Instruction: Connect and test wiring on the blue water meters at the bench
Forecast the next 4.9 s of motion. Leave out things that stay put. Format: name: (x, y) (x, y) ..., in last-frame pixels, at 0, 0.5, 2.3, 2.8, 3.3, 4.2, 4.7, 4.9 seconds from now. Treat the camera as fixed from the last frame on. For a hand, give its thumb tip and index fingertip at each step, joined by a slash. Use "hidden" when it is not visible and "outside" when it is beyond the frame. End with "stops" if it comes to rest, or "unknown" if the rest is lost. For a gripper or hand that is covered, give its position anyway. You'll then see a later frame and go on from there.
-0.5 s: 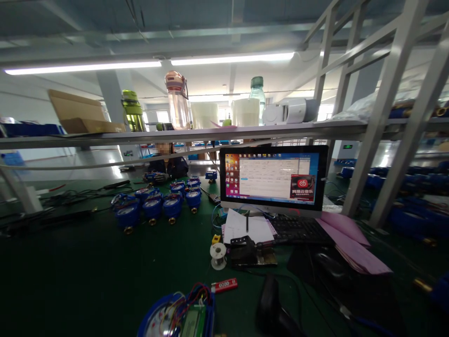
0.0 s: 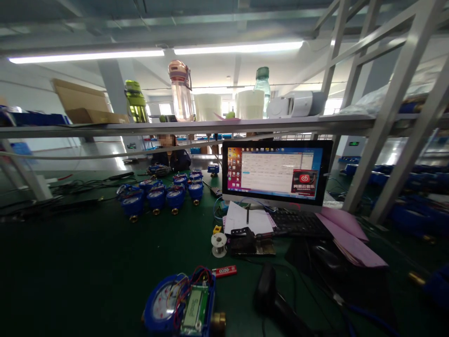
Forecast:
blue water meter: (182, 303) (182, 303) (147, 265) (155, 319) (161, 314) (175, 303) stops
blue-handled cutting pliers: (354, 310) (354, 310) (354, 310) (354, 310) (304, 301) (204, 282) stops

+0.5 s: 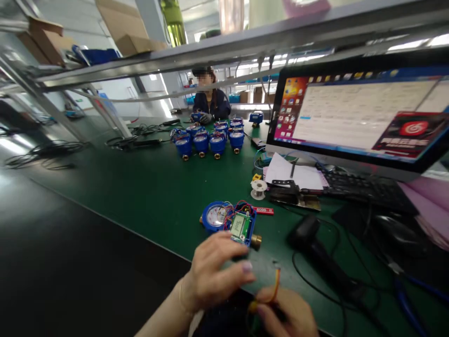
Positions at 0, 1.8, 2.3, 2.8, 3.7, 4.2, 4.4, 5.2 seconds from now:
blue water meter: (229, 223) (199, 190) (208, 224) (212, 223) (222, 219) stops
blue-handled cutting pliers: (407, 288) (407, 288) (407, 288) (346, 259) (246, 212) (242, 211) stops
left hand: (246, 276)/(243, 260) (201, 203)/(186, 191) (202, 233)/(194, 211) (202, 233)/(199, 208) (203, 229)/(207, 203) stops

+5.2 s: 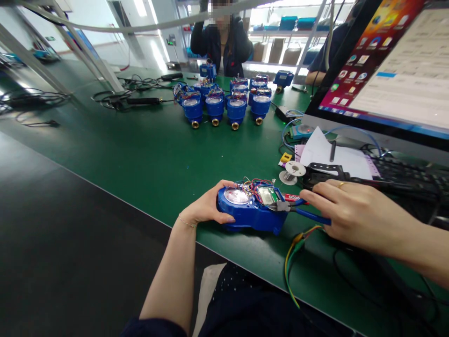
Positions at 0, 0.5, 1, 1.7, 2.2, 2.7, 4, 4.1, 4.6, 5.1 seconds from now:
right hand: (328, 207)/(303, 197) (326, 214)/(304, 200) (321, 207)/(295, 198) (324, 210)/(298, 199) (317, 205)/(294, 198) (317, 209)/(302, 198) (315, 205)/(296, 199) (319, 207)/(301, 200) (320, 215)/(300, 199) (315, 216)/(301, 198)

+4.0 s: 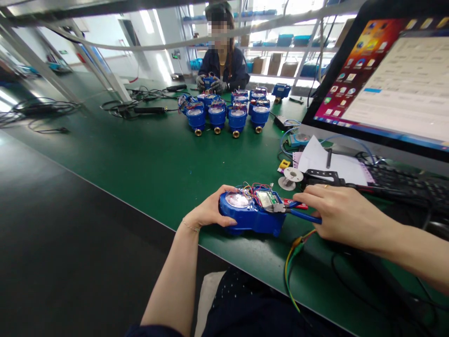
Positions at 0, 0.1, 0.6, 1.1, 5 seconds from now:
blue water meter: (251, 211) (252, 210) (251, 211) (252, 210) (243, 116)
left hand: (237, 225)/(236, 192) (237, 225)/(237, 192) (236, 225)/(236, 192) (236, 223)/(236, 192) (247, 123)/(235, 116)
right hand: (311, 208)/(293, 202) (315, 210)/(298, 203) (316, 218)/(297, 203) (312, 219)/(298, 202) unknown

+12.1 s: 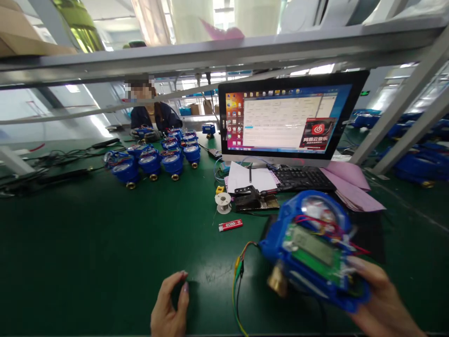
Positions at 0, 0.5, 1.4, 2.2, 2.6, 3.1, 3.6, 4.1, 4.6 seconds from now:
blue water meter: (314, 248) (180, 269) (184, 272) (176, 294) (174, 295) (177, 292) (176, 293) (181, 288) (187, 280)
left hand: (187, 286)/(183, 274) outside/(137, 274) (183, 336)/(165, 259) (174, 271)/(176, 266) (172, 269)/(170, 257) (167, 271)/(165, 260) (169, 269)/(170, 270) (174, 274)/(174, 276) (174, 276)/(171, 274)
right hand: (337, 259)/(307, 248) (198, 255)/(196, 262) (211, 244)/(209, 242) (181, 261)/(177, 266) (176, 269)/(174, 265) (192, 257)/(192, 264) (184, 264)/(186, 270) (180, 263)/(177, 267) (320, 220)/(318, 218)

